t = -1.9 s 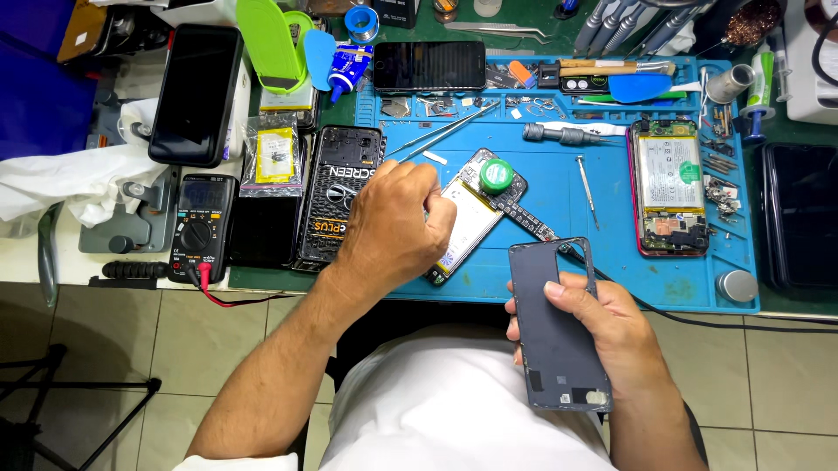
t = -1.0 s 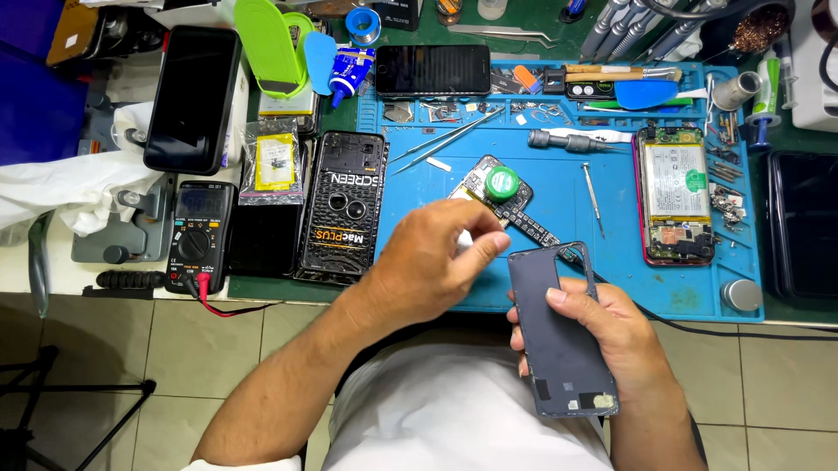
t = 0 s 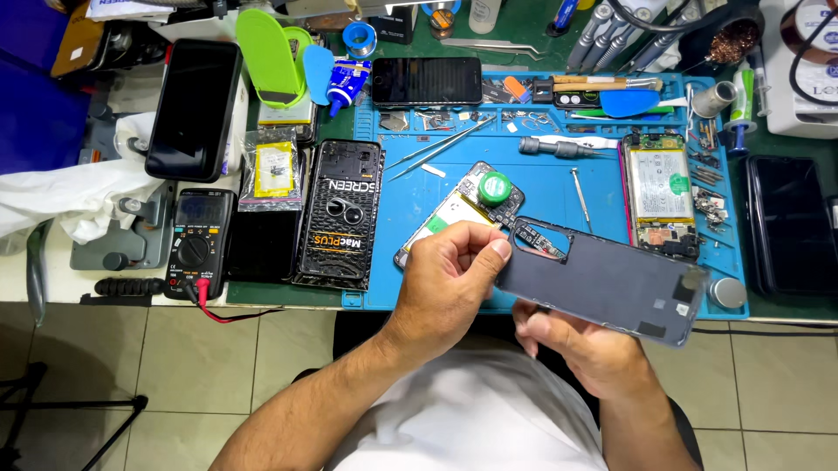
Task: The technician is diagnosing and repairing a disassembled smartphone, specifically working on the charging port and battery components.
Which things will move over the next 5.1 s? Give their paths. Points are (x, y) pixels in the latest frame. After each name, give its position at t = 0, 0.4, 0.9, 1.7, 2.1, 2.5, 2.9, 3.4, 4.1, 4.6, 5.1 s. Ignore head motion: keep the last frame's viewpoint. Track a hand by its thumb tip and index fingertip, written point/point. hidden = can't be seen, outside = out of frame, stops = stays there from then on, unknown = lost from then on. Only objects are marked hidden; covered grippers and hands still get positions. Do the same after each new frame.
dark gray phone back cover: (600, 281) (621, 269) (619, 297) (588, 339) (635, 307) (639, 275) (628, 272) (617, 269) (601, 312) (570, 329) (599, 301)
left hand: (505, 243)/(509, 251) (506, 259)/(514, 263) (504, 264)/(507, 273) (496, 279)/(491, 285) (468, 251)/(464, 263) (424, 187)/(412, 210) (411, 189)/(419, 185) (494, 248)/(502, 251) (497, 248)/(496, 255) (489, 256)/(480, 261) (423, 197)/(418, 211)
right hand: (530, 321)/(519, 275) (553, 267)/(533, 254) (535, 275)/(532, 295) (529, 294)/(517, 274) (552, 278)/(549, 291) (566, 258)/(557, 287) (555, 252)/(545, 281) (545, 266)/(551, 258) (528, 285)/(519, 270) (517, 289)/(514, 284) (532, 300)/(541, 356)

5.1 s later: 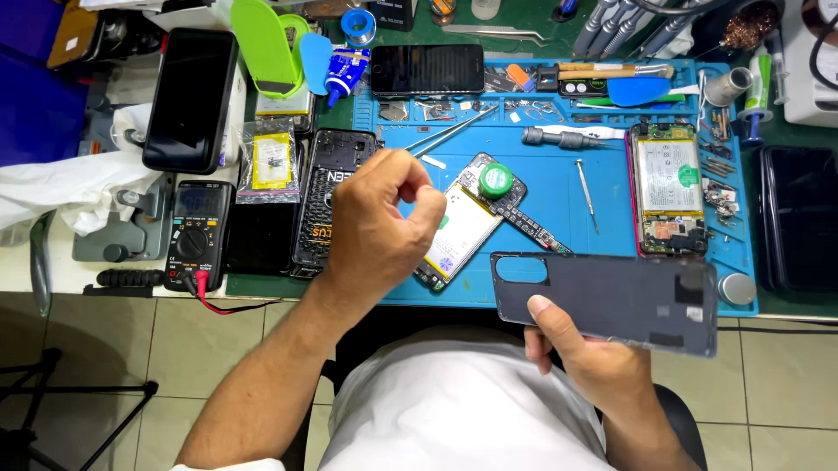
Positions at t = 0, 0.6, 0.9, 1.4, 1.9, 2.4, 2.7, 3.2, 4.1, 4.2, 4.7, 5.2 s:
dark gray phone back cover: (604, 300) (604, 263) (597, 261) (592, 265) (588, 235) (592, 232) (602, 233) (599, 250) (597, 233) (596, 233) (607, 229) (607, 223)
left hand: (424, 192)/(419, 205) (446, 185)/(430, 188) (501, 259)/(490, 264) (491, 252)/(469, 288) (494, 266)/(488, 286) (484, 270)/(486, 275) (483, 257)/(474, 278) (517, 298)/(481, 295) (468, 297)/(469, 305) (465, 302)/(467, 311) (423, 210)/(409, 220) (422, 174)/(415, 174)
right hand: (535, 298)/(544, 354) (552, 277)/(552, 300) (543, 275)/(545, 274) (542, 281)/(535, 270) (557, 267)/(524, 278) (556, 266)/(524, 262) (554, 273)/(526, 261) (538, 293)/(506, 322) (559, 266)/(528, 271) (557, 264)/(523, 280) (569, 258)/(539, 259) (566, 257)/(541, 246)

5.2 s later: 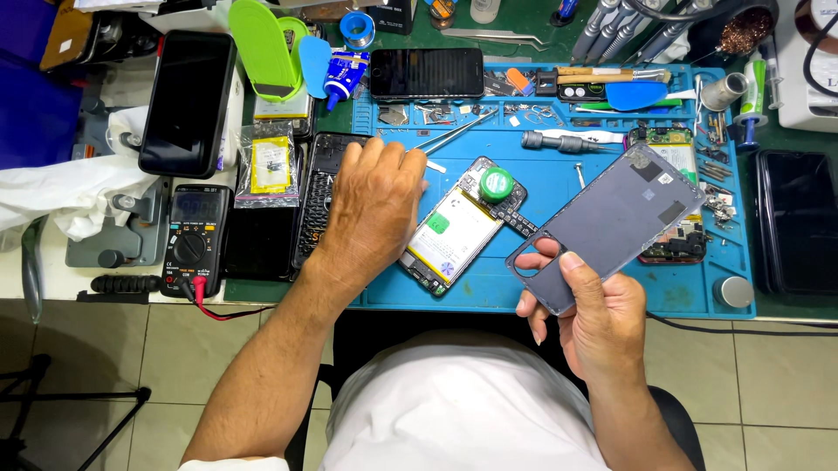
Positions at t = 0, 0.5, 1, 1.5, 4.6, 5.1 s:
dark gray phone back cover: (606, 226) (591, 228) (572, 242) (567, 251) hidden hidden
left hand: (421, 178)/(414, 178) (502, 244)/(499, 247) (500, 256)/(498, 272) (489, 268)/(482, 281) unknown
right hand: (566, 261)/(540, 250) (555, 260)/(524, 256) (548, 263)/(521, 256) (554, 243)/(517, 226) unknown

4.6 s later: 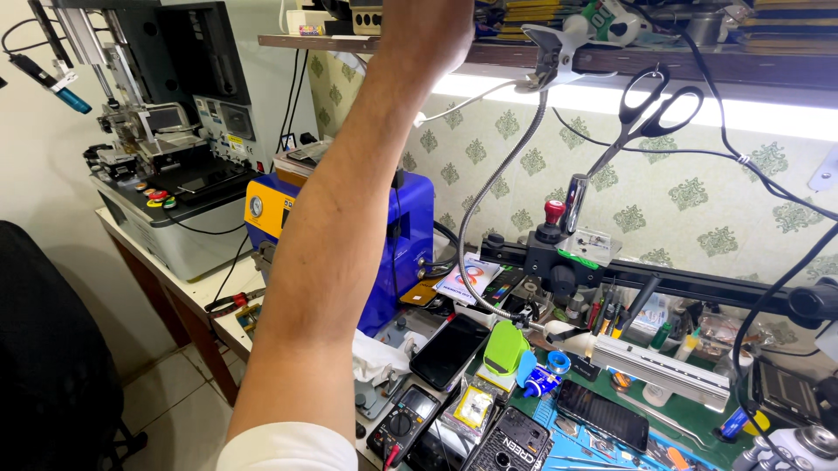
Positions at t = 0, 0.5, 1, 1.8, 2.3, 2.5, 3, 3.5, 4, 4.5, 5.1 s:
blue and yellow rotary glue remover tool: hidden (571, 198) outside outside outside outside outside outside outside outside outside
left hand: (405, 20)/outside (518, 222)/(543, 193) outside outside outside outside outside outside outside outside outside

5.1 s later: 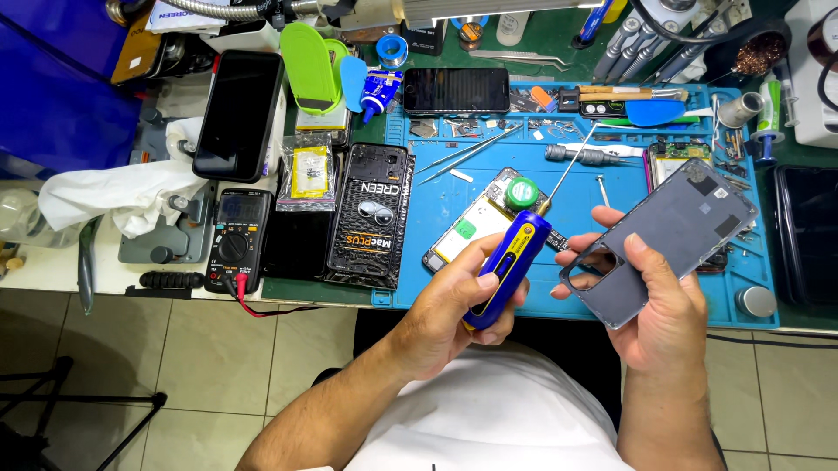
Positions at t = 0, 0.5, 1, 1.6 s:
dark gray phone back cover: (657, 242) (656, 242) (670, 242) (681, 245)
blue and yellow rotary glue remover tool: (507, 268) (509, 270) (514, 307) (516, 316)
left hand: (493, 277)/(527, 237) (500, 286)/(528, 240) (523, 313)/(532, 285) (536, 324)/(546, 305)
right hand: (634, 240)/(601, 216) (630, 239)/(599, 217) (639, 239)/(608, 216) (650, 243)/(616, 219)

